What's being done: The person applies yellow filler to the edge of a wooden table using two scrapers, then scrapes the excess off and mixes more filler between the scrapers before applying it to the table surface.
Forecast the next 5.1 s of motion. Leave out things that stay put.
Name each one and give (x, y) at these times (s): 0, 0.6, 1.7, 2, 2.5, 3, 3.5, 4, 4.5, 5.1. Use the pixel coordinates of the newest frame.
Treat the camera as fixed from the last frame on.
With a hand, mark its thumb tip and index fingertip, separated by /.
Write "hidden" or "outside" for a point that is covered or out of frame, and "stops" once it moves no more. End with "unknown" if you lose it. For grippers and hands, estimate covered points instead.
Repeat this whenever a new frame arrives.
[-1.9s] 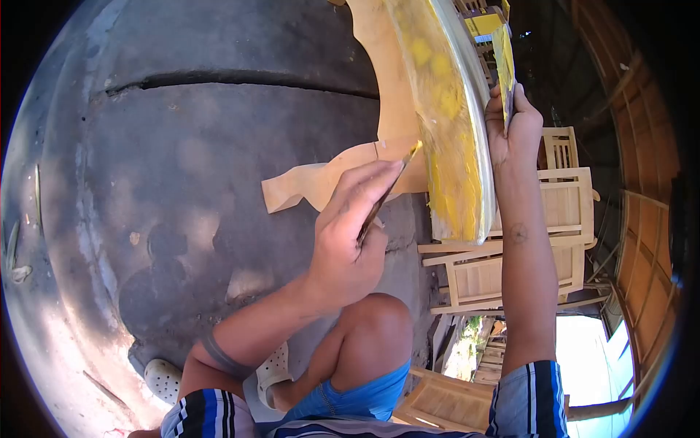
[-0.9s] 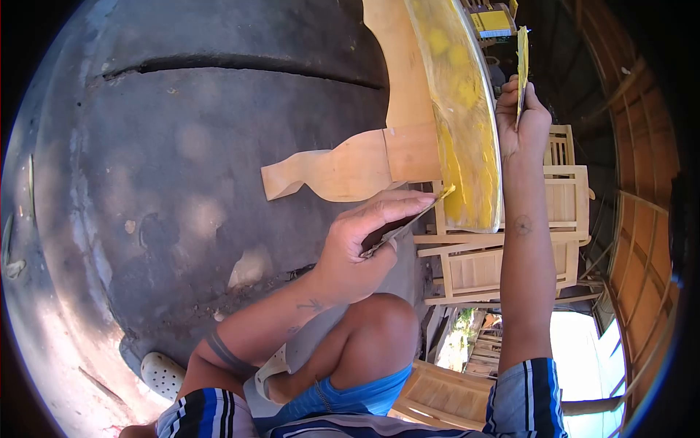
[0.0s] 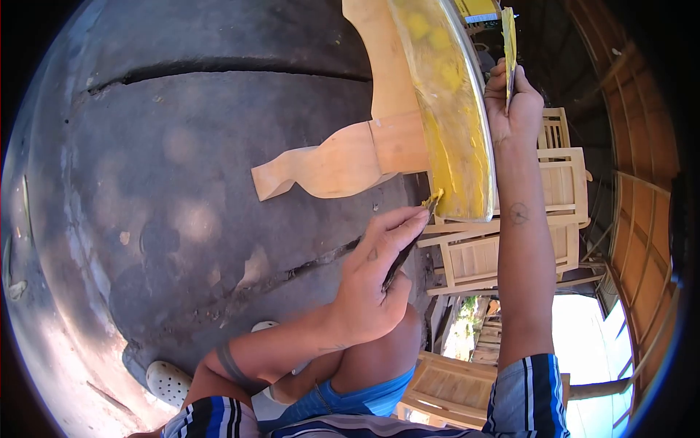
dark stained metal scraper: (410, 242) (331, 105) hidden hidden (410, 284) (430, 263) (405, 258) (410, 273) (380, 277) (391, 215)
metal scraper loaded with yellow filler: (510, 59) (490, 45) (641, 336) (607, 149) (487, 99) (503, 104) (504, 104) (506, 103) (512, 104) (511, 102)
left hand: (389, 267)/(422, 220) (312, 211)/(254, 29) unknown
right hand: (520, 68)/(505, 59) (529, 64)/(515, 56) (659, 238)/(648, 225) (623, 154)/(609, 136) (522, 108)/(503, 93) (529, 109)/(510, 92) stops

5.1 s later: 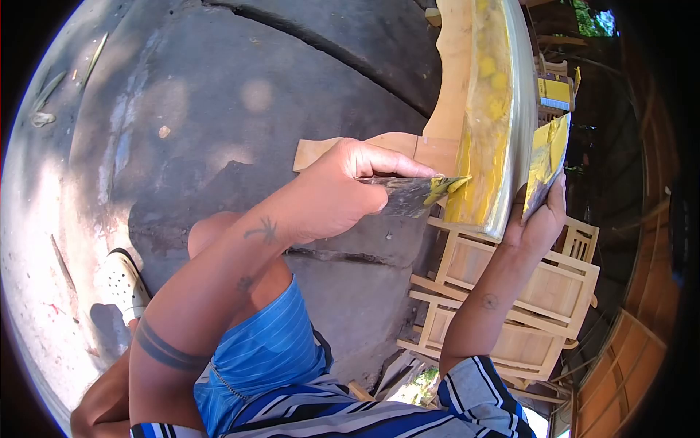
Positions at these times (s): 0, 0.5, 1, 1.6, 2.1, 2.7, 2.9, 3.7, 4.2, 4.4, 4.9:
dark stained metal scraper: (410, 194) (395, 264) (422, 137) (400, 181) (416, 238) (387, 213) (415, 143) (385, 169) (418, 197) (400, 198) (442, 200)
left hand: (374, 206)/(430, 178) (351, 273)/(415, 271) (384, 153)/(439, 134) (359, 199)/(428, 164) (387, 255)/(444, 208) (363, 241)/(404, 191) (384, 156)/(430, 133) (348, 179)/(405, 155) (376, 198)/(447, 195) (361, 210)/(436, 198) (383, 200)/(463, 204)

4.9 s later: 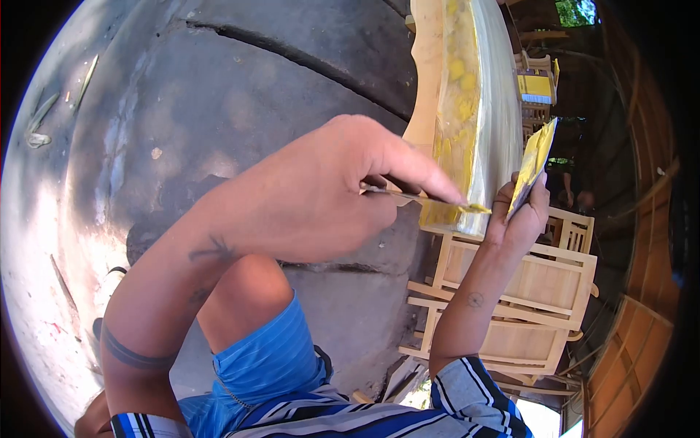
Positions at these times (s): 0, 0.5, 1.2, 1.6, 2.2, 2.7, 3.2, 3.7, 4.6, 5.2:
dark stained metal scraper: (424, 199) (468, 124) (403, 124) (393, 188) (410, 147) (392, 145) (395, 200) (417, 160) (412, 199) (401, 181)
metal scraper loaded with yellow filler: (533, 166) (537, 170) (564, 177) (562, 176) stops
left hand: (370, 203)/(445, 202) (422, 123)/(472, 127) (387, 138)/(420, 104) (366, 206)/(411, 181) (376, 161)/(430, 143) (358, 159)/(410, 137) (362, 209)/(417, 196) (375, 170)/(433, 159) (374, 228)/(427, 196) (373, 192)/(422, 168)
right hand: (546, 171)/(536, 161) (545, 175)/(532, 161) (550, 183)/(542, 160) (547, 180)/(545, 166) (548, 181)/(546, 164) (551, 182)/(549, 163) (547, 182)/(549, 163) (551, 183)/(548, 168) (548, 183)/(544, 169) (550, 183)/(551, 169)

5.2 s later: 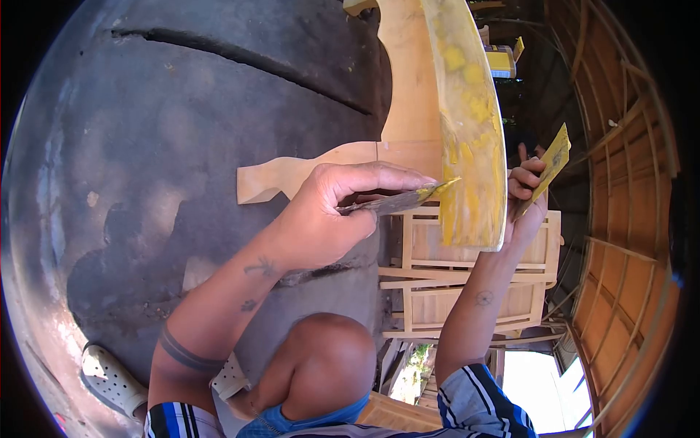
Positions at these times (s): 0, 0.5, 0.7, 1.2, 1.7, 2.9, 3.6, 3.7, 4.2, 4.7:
dark stained metal scraper: (398, 200) (393, 130) (408, 136) (394, 181) (407, 182) (453, 68) (446, 223) (462, 184) (463, 164) (415, 25)
metal scraper loaded with yellow filler: (548, 168) (550, 166) (551, 166) (551, 167) (552, 167) (529, 163) (514, 142) (513, 139) (514, 144) (521, 156)
left hand: (363, 218)/(422, 182) (372, 148)/(417, 103) (373, 151)/(430, 123) (366, 203)/(423, 162) (368, 197)/(430, 175) (434, 57)/(472, 61) (443, 223)/(473, 166) (447, 193)/(490, 140) (435, 180)/(489, 131) (387, 27)/(429, 24)
right hand: (539, 171)/(539, 156) (540, 170)/(538, 156) (542, 171)/(539, 159) (540, 173)/(538, 159) (540, 173)/(539, 160) (540, 166)/(529, 155) (532, 163)/(525, 151) (531, 162)/(523, 150) stops

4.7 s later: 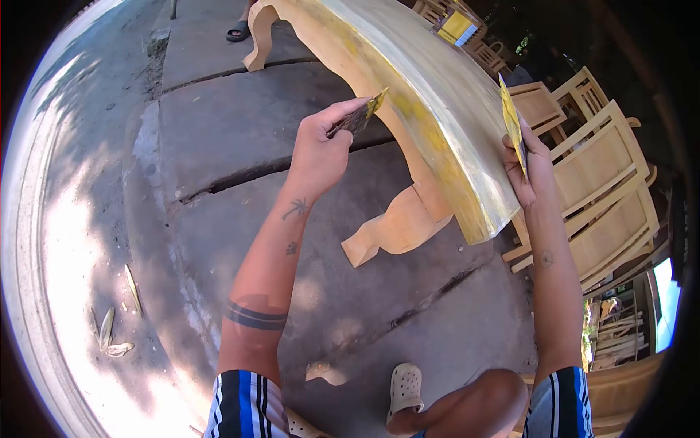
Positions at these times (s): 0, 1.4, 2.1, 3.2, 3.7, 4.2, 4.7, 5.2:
dark stained metal scraper: (358, 117) (380, 131) (395, 144) (401, 166) (397, 159) (408, 195) (390, 175) (426, 207)
left hand: (344, 138)/(366, 105) (362, 149)/(393, 114) (375, 159)/(413, 127) (382, 185)/(416, 149) (381, 179)/(412, 144) (389, 208)/(424, 168) (378, 196)/(401, 153) (413, 237)/(444, 204)

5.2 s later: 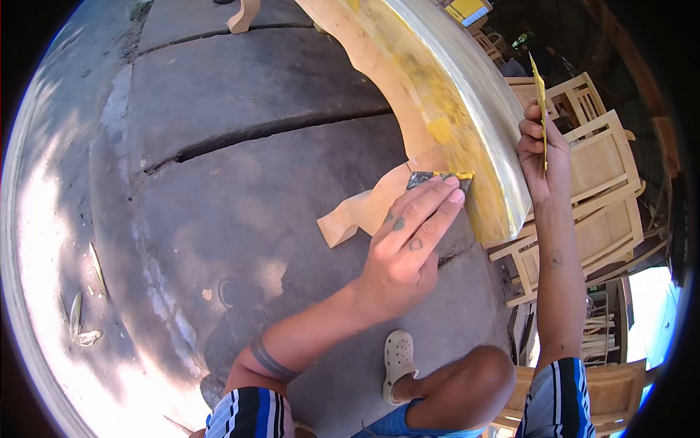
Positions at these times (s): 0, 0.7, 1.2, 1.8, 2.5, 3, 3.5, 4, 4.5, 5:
dark stained metal scraper: (435, 192) (405, 148) (416, 182) (421, 196) (456, 224) (419, 209) (413, 190) (421, 170) (434, 203) (482, 278)
metal scraper loaded with yellow filler: (541, 111) (544, 111) (544, 110) (545, 110) (540, 107) (543, 109) (543, 109) (541, 108) (532, 111) (488, 100)
left hand: (414, 226)/(460, 190) (377, 176)/(417, 123) (384, 198)/(434, 157) (396, 213)/(438, 176) (430, 254)/(473, 227) (398, 228)/(435, 186) (391, 209)/(430, 167) (391, 199)/(438, 153) (410, 228)/(458, 176) (466, 313)/(511, 277)
right hand: (547, 106)/(531, 101) (546, 109)/(531, 101) (545, 108)/(528, 99) (547, 109)/(530, 101) (548, 107)/(532, 105) (546, 107)/(528, 102) (547, 108)/(529, 103) (546, 108)/(531, 102) (542, 104)/(527, 102) (521, 89)/(506, 91)

